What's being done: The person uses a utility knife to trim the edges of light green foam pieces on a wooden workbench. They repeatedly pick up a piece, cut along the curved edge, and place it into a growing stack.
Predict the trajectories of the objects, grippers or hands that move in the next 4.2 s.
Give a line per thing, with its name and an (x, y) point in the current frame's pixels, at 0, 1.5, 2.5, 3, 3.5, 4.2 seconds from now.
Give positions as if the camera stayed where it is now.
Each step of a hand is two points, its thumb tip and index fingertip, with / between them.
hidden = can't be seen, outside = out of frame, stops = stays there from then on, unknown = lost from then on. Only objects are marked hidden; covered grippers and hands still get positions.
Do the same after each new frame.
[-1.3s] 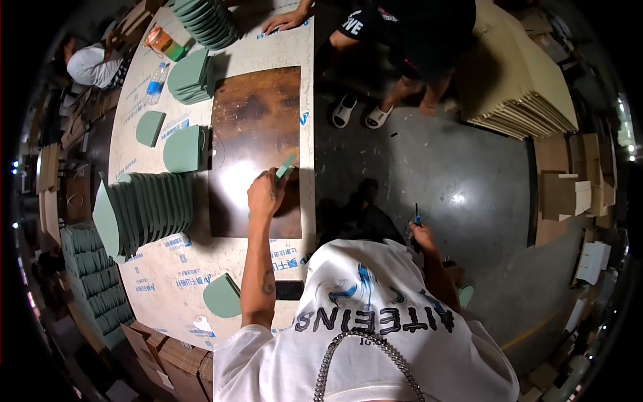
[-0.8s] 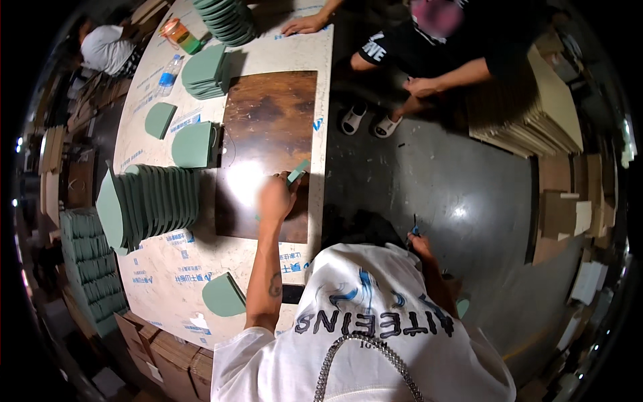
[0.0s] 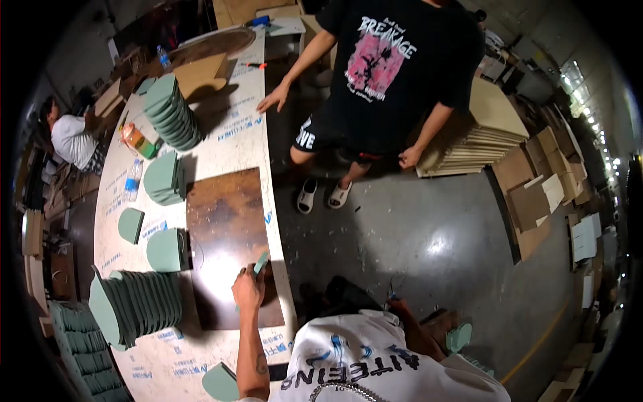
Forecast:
light green arch-shaped piece: (261, 263) (262, 271) (280, 275) stops
blue and black utility knife: (391, 295) (380, 272) (317, 262) (340, 265) (342, 266) (336, 263)
left hand: (257, 273)/(251, 269) (277, 286)/(261, 267) (234, 265)/(216, 268) (225, 265)/(203, 270) (229, 266)/(206, 270) (231, 267)/(208, 269)
right hand: (382, 298)/(387, 303) (369, 271)/(374, 276) (317, 271)/(319, 258) (336, 272)/(340, 266) (339, 274)/(343, 267) (334, 273)/(338, 266)

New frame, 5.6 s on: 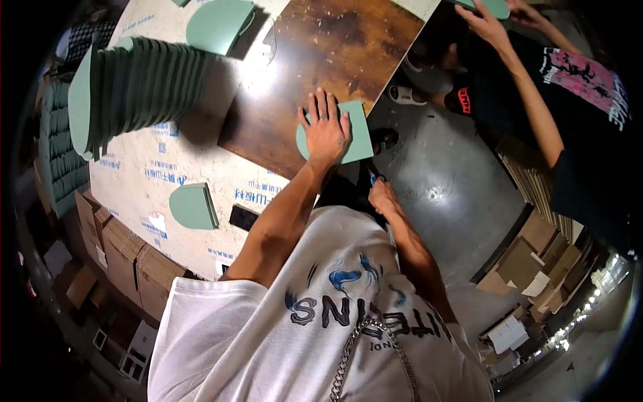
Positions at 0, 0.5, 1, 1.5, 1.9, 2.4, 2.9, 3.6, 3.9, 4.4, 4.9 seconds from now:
light green arch-shaped piece: (347, 134) (348, 125) (325, 117) (337, 106) (342, 121) (348, 123) (346, 127) (342, 119) (338, 100) (330, 108) (332, 98)
blue and black utility knife: (373, 177) (376, 155) (387, 122) (402, 171) (381, 160) (377, 171) (368, 173) (373, 149) (382, 111) (380, 139) (406, 185)
left hand: (346, 115)/(331, 94) (343, 109)/(329, 93) (311, 109)/(314, 104) (331, 128)/(326, 108) (342, 109)/(324, 91) (344, 109)/(325, 91) (343, 110)/(325, 93) (332, 100)/(317, 90) (277, 64)/(309, 72) (307, 93)/(305, 88) (308, 103)/(305, 96)
right hand: (374, 186)/(380, 181) (367, 150)/(370, 138) (373, 119)/(378, 114) (395, 161)/(395, 159) (377, 162)/(383, 153) (372, 178)/(381, 174) (368, 180)/(374, 175) (362, 138)/(365, 133) (367, 105)/(372, 96) (366, 140)/(368, 137) (397, 186)/(407, 187)

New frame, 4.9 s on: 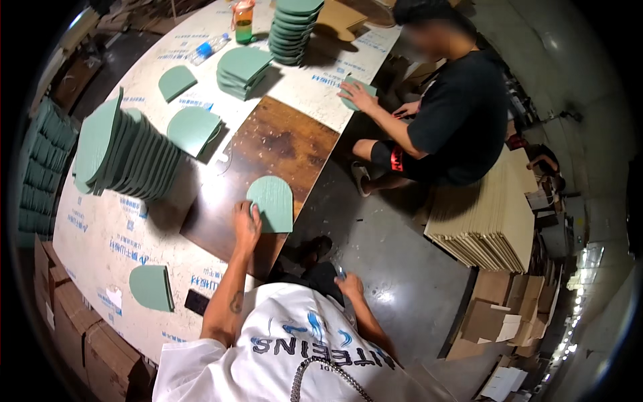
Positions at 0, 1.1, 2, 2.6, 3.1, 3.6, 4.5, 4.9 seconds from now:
light green arch-shaped piece: (271, 204) (268, 205) (268, 205) (274, 196) (277, 194) (282, 199) stops
blue and black utility knife: (342, 274) (365, 294) (343, 278) (332, 213) (301, 236) (298, 243) (305, 236) (306, 207)
left hand: (253, 206)/(251, 201) (283, 310)/(275, 310) (262, 277)/(257, 276) (284, 211)/(266, 190) (279, 184)/(265, 168) (273, 182)/(278, 162) (277, 177)/(273, 164) (276, 179)/(273, 165)
right hand: (333, 276)/(343, 276) (356, 303)/(363, 307) (336, 275)/(334, 273) (330, 214)/(327, 223) (299, 245)/(308, 230) (296, 255)/(304, 241) (305, 248)/(314, 236) (305, 219)/(313, 206)

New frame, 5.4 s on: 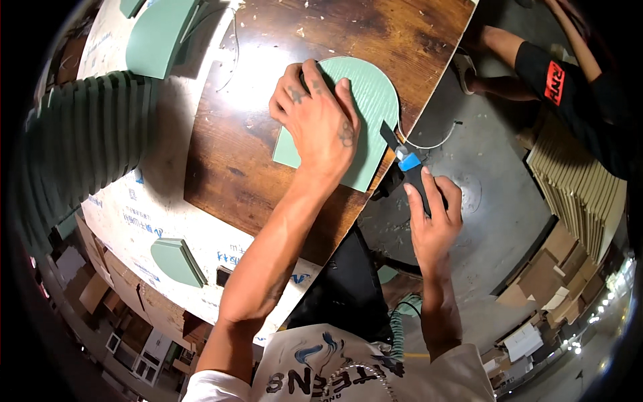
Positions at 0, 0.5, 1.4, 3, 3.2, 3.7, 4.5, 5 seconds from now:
light green arch-shaped piece: (360, 121) (363, 123) (373, 111) (362, 113) (362, 115) (359, 124) (367, 138) (349, 122)
blue and black utility knife: (409, 164) (414, 110) (424, 106) (424, 122) (400, 81) (408, 109) (420, 165) (476, 152)
left hand: (348, 80)/(311, 62) (345, 86)/(319, 64) (363, 86)/(343, 62) (335, 82)/(321, 66) (344, 79)/(334, 62) (337, 92)/(326, 74) (345, 100)/(338, 81) (294, 154)/(301, 127)
right hand: (406, 189)/(424, 170) (418, 136)/(430, 113) (430, 133)/(441, 112) (427, 143)/(437, 120) (412, 106)/(420, 81) (413, 130)/(424, 110) (385, 172)/(392, 175) (446, 153)/(437, 142)

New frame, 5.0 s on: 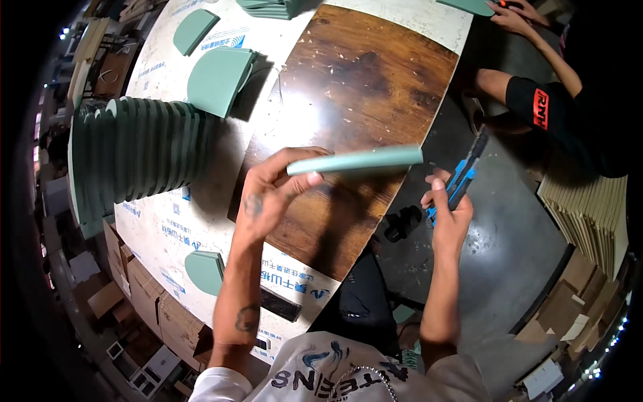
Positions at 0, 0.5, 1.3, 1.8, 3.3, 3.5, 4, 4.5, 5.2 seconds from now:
light green arch-shaped piece: (357, 161) (358, 150) (369, 145) (370, 144) (371, 143) (364, 145) (368, 143) (369, 140) (360, 144)
blue and black utility knife: (460, 179) (452, 184) (415, 199) (424, 181) (406, 129) (410, 151) (413, 166) (409, 126) (412, 142)
left hand: (322, 182)/(327, 164) (346, 164)/(338, 146) (352, 111)/(334, 96) (349, 112)/(334, 99) (341, 117)/(331, 97) (349, 113)/(347, 92) (343, 110)/(330, 99) (346, 115)/(336, 99) (342, 124)/(331, 108)
right hand: (434, 182)/(430, 176) (450, 187)/(437, 189) (417, 220)/(428, 200) (427, 202)/(435, 181) (416, 147)/(417, 124) (415, 172)/(423, 150) (417, 185)/(425, 166) (416, 146)/(419, 123) (418, 160)/(422, 139)

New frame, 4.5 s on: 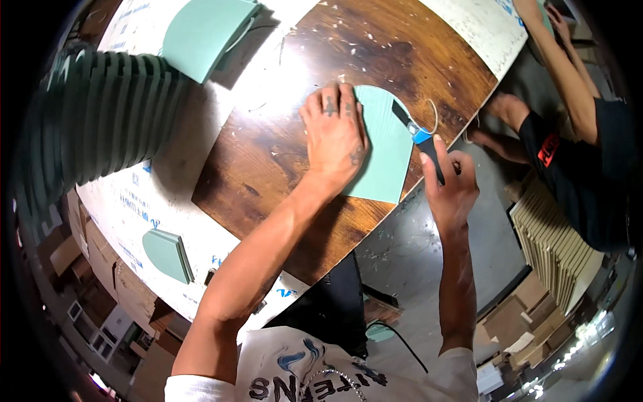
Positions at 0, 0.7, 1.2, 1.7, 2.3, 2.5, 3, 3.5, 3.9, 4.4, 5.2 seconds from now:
light green arch-shaped piece: (377, 143) (364, 144) (367, 135) (369, 138) (362, 139) (365, 141) (366, 149) (371, 152) (400, 194) (416, 286) (425, 305)
blue and black utility knife: (423, 138) (420, 156) (425, 169) (426, 136) (425, 164) (426, 147) (424, 173) (429, 128) (441, 225) (449, 317) (489, 343)
thin curled edge trimming: (434, 115) (434, 115) (434, 115) (434, 115) (434, 115) (434, 115) (434, 115) (434, 115) (434, 115) (459, 175) hidden
left hand: (356, 106)/(349, 85) (348, 115)/(340, 93) (348, 98)/(338, 83) (357, 112)/(361, 89) (343, 109)/(325, 97) (358, 108)/(343, 90) (355, 115)/(349, 95) (354, 121)/(353, 95) (389, 146)/(378, 123) (439, 184)/(457, 172) (378, 270)/(395, 255)
right hand: (424, 160)/(436, 139) (421, 175)/(433, 156) (426, 190)/(436, 171) (429, 159)/(435, 136) (428, 182)/(436, 158) (429, 170)/(437, 147) (428, 191)/(434, 168) (425, 150)/(438, 130) (416, 222)/(423, 219) (438, 320)/(441, 314) (465, 348)/(474, 331)

